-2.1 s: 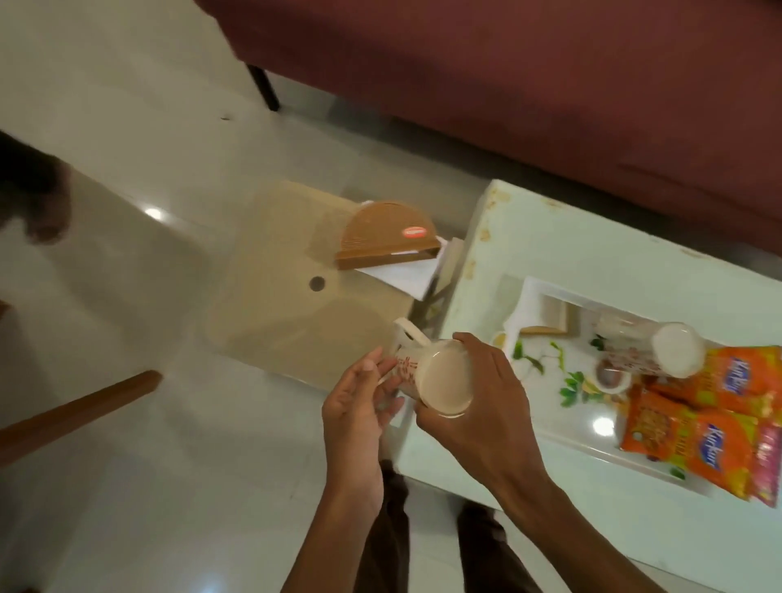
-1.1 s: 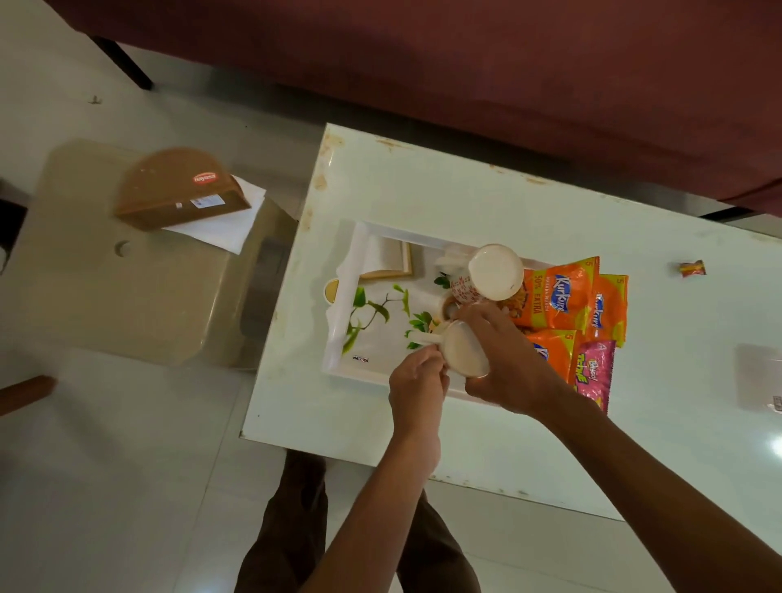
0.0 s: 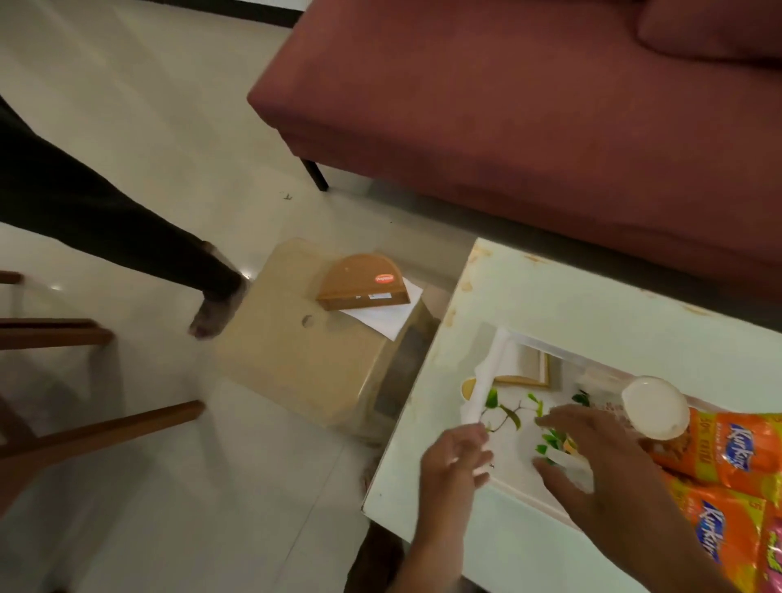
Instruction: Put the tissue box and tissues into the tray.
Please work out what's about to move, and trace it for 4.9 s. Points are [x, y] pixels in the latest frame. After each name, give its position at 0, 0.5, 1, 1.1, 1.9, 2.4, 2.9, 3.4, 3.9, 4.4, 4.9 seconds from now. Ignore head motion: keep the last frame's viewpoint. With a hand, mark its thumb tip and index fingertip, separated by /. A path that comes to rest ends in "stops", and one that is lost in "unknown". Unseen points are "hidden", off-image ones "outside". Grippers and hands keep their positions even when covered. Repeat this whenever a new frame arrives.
brown semicircular tissue holder: [363, 282] [363, 282] [352, 279] [346, 279] [476, 388] [526, 410] [522, 405] [510, 401] stops
white tissues: [389, 314] [389, 314] [389, 314] [389, 314] [389, 314] [389, 314] [389, 314] [389, 314] [389, 314] [370, 290] [409, 331]
left hand: [482, 436]/[491, 431] [329, 303]/[330, 295] [330, 301]/[334, 299] [329, 294]/[335, 299] [484, 380]/[471, 353] [506, 376]/[537, 384] [491, 370]/[517, 376] [421, 337]/[441, 336] [313, 307]/[324, 303] [336, 331]/[347, 328] [330, 308]/[382, 318]
right hand: [535, 475]/[534, 430] [375, 265]/[391, 251] [369, 273]/[379, 264] [360, 275]/[368, 261] [508, 388]/[495, 365] [555, 412]/[530, 401] [565, 403]/[529, 399] [555, 372]/[546, 366] [398, 307]/[424, 304] [390, 292]/[400, 294] [430, 325]/[432, 308]

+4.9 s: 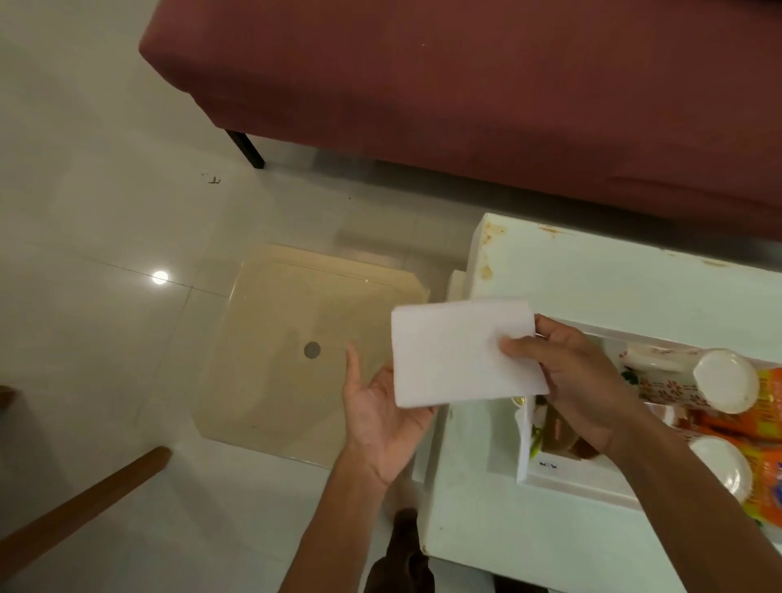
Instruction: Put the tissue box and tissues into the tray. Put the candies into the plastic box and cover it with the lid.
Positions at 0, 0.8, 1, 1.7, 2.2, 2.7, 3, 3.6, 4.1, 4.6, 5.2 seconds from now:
white floral cup: [718, 467] [718, 467] [718, 467] [718, 467] [718, 467] [718, 467] [718, 467] [718, 467] [697, 465] [688, 453] outside
brown semicircular tissue holder: [566, 437] [566, 437] [566, 437] [575, 404] [568, 402] [561, 409] [561, 409] [561, 409] [567, 410] [564, 407] [666, 431]
white tissues: [464, 351] [570, 389] [592, 392] [602, 394] [586, 382] [601, 390] [595, 392] [595, 392] [594, 394] [589, 385] [698, 411]
white serving tray with snacks: [666, 428] [666, 428] [666, 428] [666, 428] [666, 428] [666, 428] [666, 428] [666, 428] [659, 428] [649, 432] [757, 457]
left hand: [357, 339]/[423, 338] [531, 367]/[582, 377] [557, 369]/[589, 386] [571, 380]/[589, 380] [575, 384]/[586, 383] [577, 390]/[587, 390] [549, 395]/[538, 382] [512, 385]/[503, 380] [524, 388]/[518, 381] [526, 385]/[522, 379] [631, 411]/[614, 397]
right hand: [501, 345]/[492, 320] [558, 406]/[565, 377] [588, 414]/[591, 412] [615, 400]/[623, 393] [599, 396]/[606, 392] [653, 427]/[661, 412] outside outside outside outside/[781, 439] outside

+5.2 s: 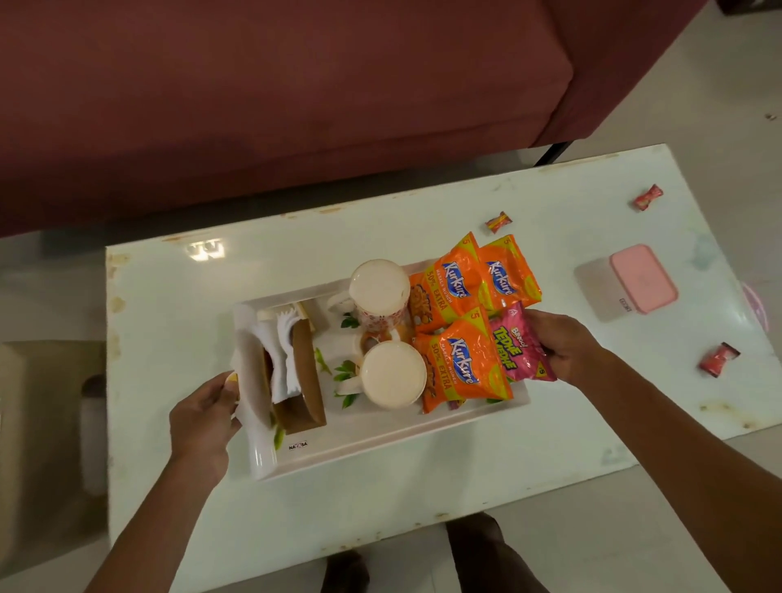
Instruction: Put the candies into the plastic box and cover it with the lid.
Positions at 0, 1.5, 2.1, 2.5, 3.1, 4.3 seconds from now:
white floral cup: [391, 373] [482, 367] stops
brown semicircular tissue holder: [298, 379] [390, 365] stops
white tissues: [281, 355] [385, 344] stops
white serving tray with snacks: [378, 364] [462, 352] stops
clear plastic box: [629, 284] [629, 284] [629, 284] [629, 284] [626, 285] [702, 270]
pink plastic lid: [644, 279] [644, 279] [644, 279] [644, 279] [648, 274] [768, 239]
left hand: [239, 380]/[237, 372] [338, 364]/[336, 356] [326, 417]/[317, 402] [491, 411]/[494, 391] [670, 286]/[661, 280] [727, 257]/[690, 246]
right hand: [499, 307]/[488, 318] [581, 307]/[565, 314] [630, 319]/[621, 319] [680, 324]/[689, 300] [634, 310]/[648, 263] outside/[779, 253]

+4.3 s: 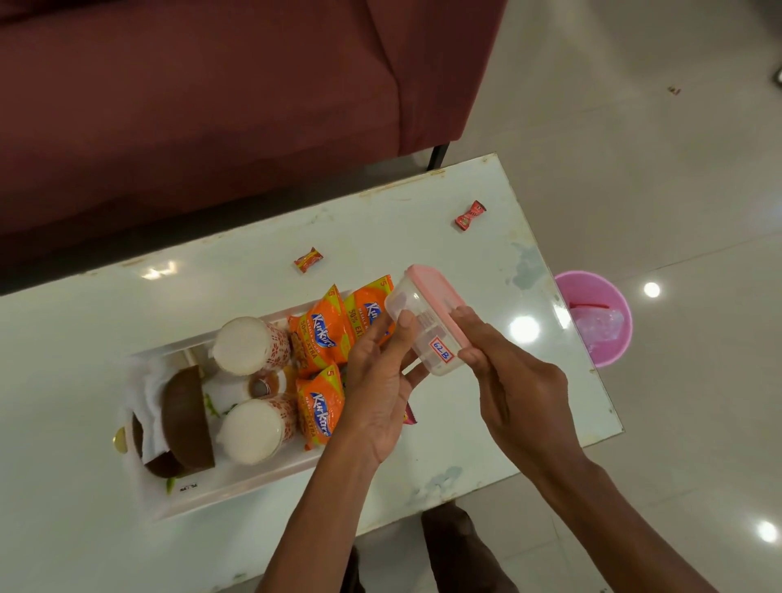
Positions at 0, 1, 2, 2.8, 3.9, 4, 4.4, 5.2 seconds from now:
clear plastic box: [428, 323] [428, 365] [459, 367] [449, 388] [438, 340] [435, 334] [425, 328] [373, 367]
pink plastic lid: [441, 302] [494, 303] [488, 303] stops
red wrapped candy with dark ends: [530, 383] [530, 383] [537, 374] [450, 366] [427, 319] [425, 314] [410, 311] [363, 339]
red wrapped candy: [469, 215] [469, 215] [469, 215] [469, 215] [469, 215] [469, 215] [464, 229] [372, 367]
left hand: [412, 321]/[413, 299] [390, 346]/[413, 331] [431, 346]/[436, 330] [435, 365]/[446, 349] [405, 330]/[410, 313] [405, 321]/[404, 307] [389, 323]/[390, 309] [340, 359]/[351, 338]
right hand: [468, 351]/[462, 312] [539, 305]/[518, 319] [523, 374]/[532, 361] [455, 404]/[435, 350] [491, 242]/[486, 221] [481, 233]/[471, 207] [470, 231]/[471, 223] [382, 388]/[382, 350]

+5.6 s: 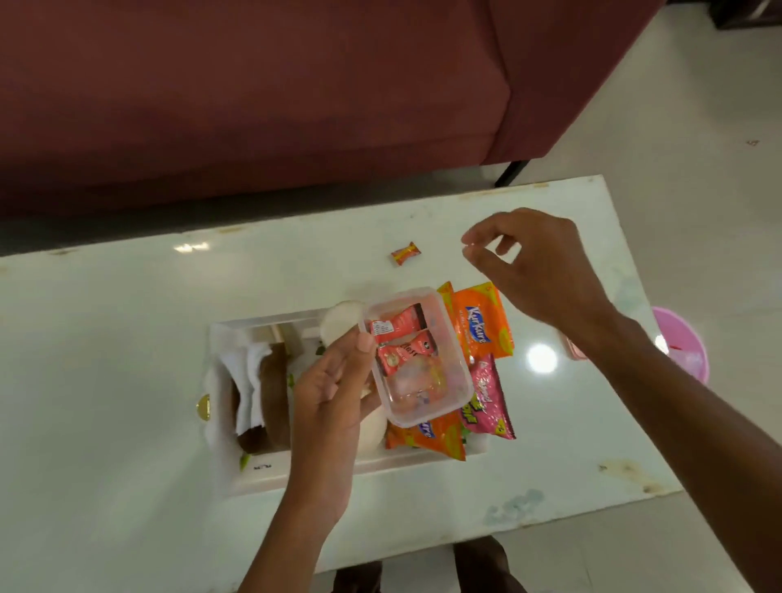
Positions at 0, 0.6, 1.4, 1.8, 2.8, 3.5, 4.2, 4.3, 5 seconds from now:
clear plastic box: [418, 356] [287, 335] [449, 340] [578, 347] [586, 343] [584, 326] [595, 325] [614, 321] [637, 379]
pink plastic lid: [572, 346] [572, 346] [572, 346] [572, 346] [666, 269] [577, 320] [584, 322] [603, 319] [617, 379]
red wrapped candy with dark ends: [397, 324] [267, 313] [433, 308] [562, 316] [569, 317] hidden hidden hidden hidden
red wrapped candy: [407, 352] [271, 335] [446, 336] [584, 342] [590, 340] hidden hidden hidden hidden
orange wrapped candy: [404, 253] [403, 256] [442, 372] [579, 378] [587, 373] hidden hidden hidden hidden
left hand: [368, 341]/[385, 325] [237, 333]/[264, 319] [408, 324]/[419, 313] [550, 329]/[540, 314] [557, 331]/[528, 301] [554, 311]/[535, 284] [535, 274]/[527, 259] [476, 267]/[498, 250] [609, 355]/[590, 320]
right hand: [467, 246]/[466, 242] [410, 268]/[408, 253] [465, 367]/[465, 315] [616, 340]/[633, 321] [685, 273]/[723, 252] [563, 360]/[643, 310] [625, 329]/[594, 316] [643, 330]/[611, 317] [652, 357]/[622, 322]

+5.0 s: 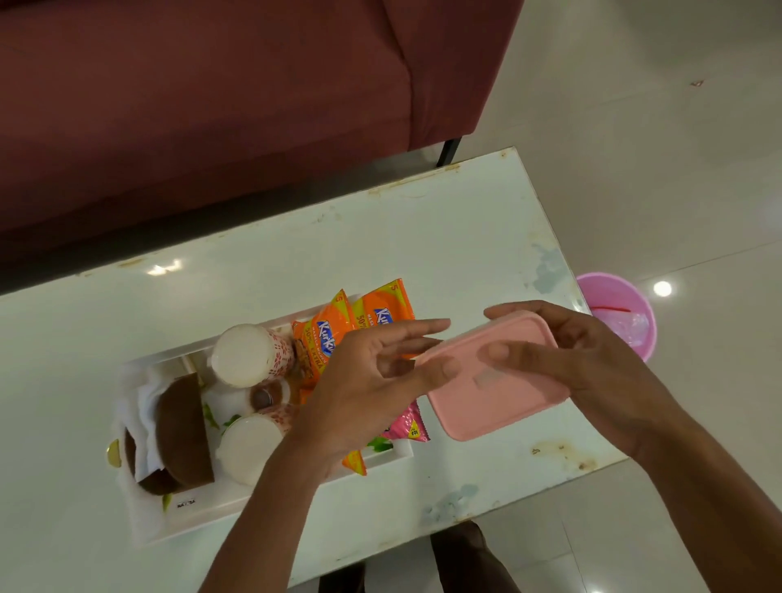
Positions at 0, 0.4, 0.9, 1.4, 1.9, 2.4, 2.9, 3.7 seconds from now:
clear plastic box: [491, 379] [488, 385] [445, 345] [458, 357] [485, 374] [486, 366] [465, 358] [461, 358]
pink plastic lid: [492, 375] [492, 382] [447, 341] [459, 354] [487, 370] [490, 362] [468, 352] [464, 353]
left hand: [453, 360]/[450, 320] [473, 379]/[463, 335] [425, 315]/[424, 302] [429, 318]/[431, 297] [477, 370]/[445, 351] [481, 372]/[458, 350] [494, 360]/[438, 329] [488, 368]/[433, 332]
right hand: [494, 357]/[486, 316] [509, 339]/[489, 325] [494, 363]/[475, 341] [494, 351]/[483, 320] [514, 339]/[501, 369] [498, 330]/[494, 332] [481, 337]/[482, 332] [476, 341]/[480, 329]

